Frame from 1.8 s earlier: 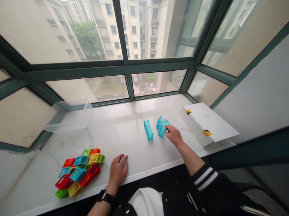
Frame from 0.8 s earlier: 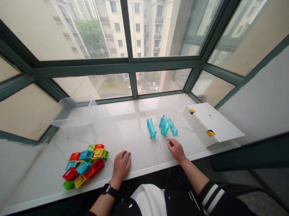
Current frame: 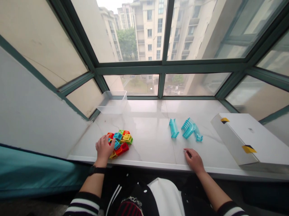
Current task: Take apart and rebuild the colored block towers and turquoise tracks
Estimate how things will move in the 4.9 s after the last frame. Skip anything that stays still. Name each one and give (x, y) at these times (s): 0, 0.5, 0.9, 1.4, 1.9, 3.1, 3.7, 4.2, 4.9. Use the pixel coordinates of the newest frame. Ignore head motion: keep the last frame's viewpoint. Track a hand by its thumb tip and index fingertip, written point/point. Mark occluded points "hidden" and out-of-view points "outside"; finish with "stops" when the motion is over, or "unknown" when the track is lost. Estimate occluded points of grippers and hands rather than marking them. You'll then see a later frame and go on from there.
cluster of multicolored cube blocks: (117, 143) (117, 143) (120, 143) (142, 143) (154, 146) stops
yellow cube block: (126, 138) (126, 138) (129, 138) (152, 142) (166, 146) (167, 147) (172, 145) (176, 145) (167, 146)
blue cube block: (116, 145) (118, 145) (121, 144) (143, 146) (156, 149) stops
red cube block: (125, 148) (126, 148) (128, 148) (149, 152) (162, 156) stops
left hand: (113, 139)/(110, 135) (116, 137)/(115, 135) (118, 138)/(117, 135) (141, 139)/(141, 135) (154, 142)/(152, 138) (156, 159)/(156, 141) (153, 159)/(153, 141) (160, 153)/(158, 139) (165, 152)/(164, 143)
right hand: (186, 152)/(184, 150) (186, 152)/(184, 151) (186, 152)/(184, 151) (186, 152)/(184, 151) (185, 151)/(184, 151) (167, 152)/(167, 146) (171, 146)/(171, 145) (180, 145)/(175, 144) (170, 152)/(169, 144)

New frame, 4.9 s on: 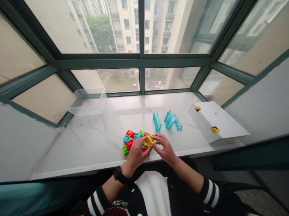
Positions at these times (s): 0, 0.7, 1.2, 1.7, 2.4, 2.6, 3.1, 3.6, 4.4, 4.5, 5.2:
yellow cube block: (151, 140) (160, 139) (160, 135) stops
blue cube block: (139, 146) (139, 146) (139, 146) (139, 146) (139, 146) (139, 146) (139, 146) (139, 146) (138, 146) (138, 146) (143, 141)
left hand: (149, 146)/(148, 138) (148, 145)/(147, 135) (130, 145)/(129, 137) (130, 146)/(129, 139) (130, 147)/(130, 140) (130, 147)/(130, 141) (129, 147)/(128, 140) (131, 149)/(130, 140) (129, 149)/(133, 140) stops
right hand: (154, 146)/(152, 138) (158, 143)/(160, 134) (159, 138)/(161, 131) (159, 138)/(161, 131) (160, 139)/(161, 132) (159, 138)/(161, 132) (159, 140)/(162, 130) (162, 139)/(161, 136) (140, 149)/(134, 144) (140, 149)/(134, 144) (147, 144)/(143, 135)

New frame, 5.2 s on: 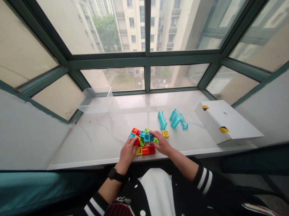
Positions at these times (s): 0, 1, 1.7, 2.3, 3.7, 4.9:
blue cube block: (149, 138) (151, 142) (154, 141) (180, 134) (176, 133) (176, 133)
left hand: (135, 145)/(138, 138) (148, 148)/(147, 137) (152, 146)/(151, 138) (133, 142)/(133, 136) (132, 143)/(132, 138) (132, 144)/(132, 139)
right hand: (152, 142)/(148, 133) (152, 147)/(150, 136) (152, 147)/(153, 133) (177, 136)/(182, 129) (173, 136)/(178, 129) (173, 136)/(179, 129)

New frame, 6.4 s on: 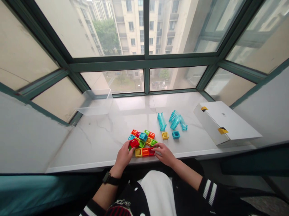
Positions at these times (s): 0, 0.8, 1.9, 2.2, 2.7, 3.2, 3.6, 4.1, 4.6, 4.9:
red cube block: (134, 143) (132, 142) (130, 139) (146, 143) (152, 146) (158, 142) (192, 133) (188, 134) stops
left hand: (133, 147)/(132, 141) (132, 146)/(129, 140) (129, 143)/(127, 138) (144, 148)/(142, 139) (150, 153)/(148, 144) (148, 152)/(146, 142) (140, 151)/(140, 145) stops
right hand: (155, 153)/(151, 151) (154, 154)/(152, 154) (154, 153)/(153, 148) (152, 150)/(153, 138) (152, 152)/(151, 140) (156, 150)/(158, 135) (188, 134)/(194, 128) (185, 136)/(189, 130) stops

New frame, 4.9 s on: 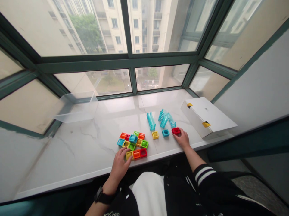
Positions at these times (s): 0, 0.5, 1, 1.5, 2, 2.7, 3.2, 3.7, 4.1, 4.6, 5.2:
red cube block: (144, 153) (144, 153) (144, 153) (144, 153) (144, 153) (144, 153) (146, 153) (154, 144) (143, 152) (141, 155) (143, 148)
left hand: (131, 155)/(131, 150) (131, 155)/(130, 150) (129, 155)/(129, 150) (134, 160)/(137, 152) (133, 158)/(137, 151) (132, 158)/(136, 151) (133, 158)/(137, 151) (134, 158)/(135, 151) (142, 159)/(140, 146) (140, 159)/(141, 151) (144, 153)/(142, 146)
right hand: (174, 134)/(177, 128) (174, 134)/(178, 128) (178, 138)/(181, 129) (158, 148)/(155, 145) (144, 157)/(140, 151) (143, 157)/(141, 152) (146, 157)/(144, 151) (156, 144)/(155, 139) (147, 157)/(145, 148) (143, 160)/(138, 151) (140, 157)/(141, 140)

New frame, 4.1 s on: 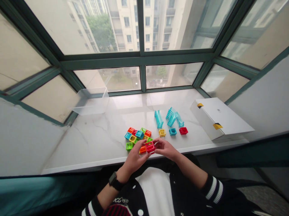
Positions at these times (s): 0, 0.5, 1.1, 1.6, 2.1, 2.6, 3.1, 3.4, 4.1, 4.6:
red cube block: (150, 147) (148, 149) (150, 143) (159, 141) (188, 133) (188, 128) (185, 128) stops
left hand: (149, 153)/(147, 140) (146, 153)/(148, 145) (152, 147)/(149, 141) (153, 147)/(157, 138) (143, 148)/(146, 142) (138, 152)/(141, 145) stops
right hand: (153, 151)/(152, 143) (150, 154)/(145, 145) (147, 151)/(148, 135) (154, 149)/(156, 134) (182, 134)/(188, 128) (184, 130)/(189, 124) (182, 131)/(186, 125) stops

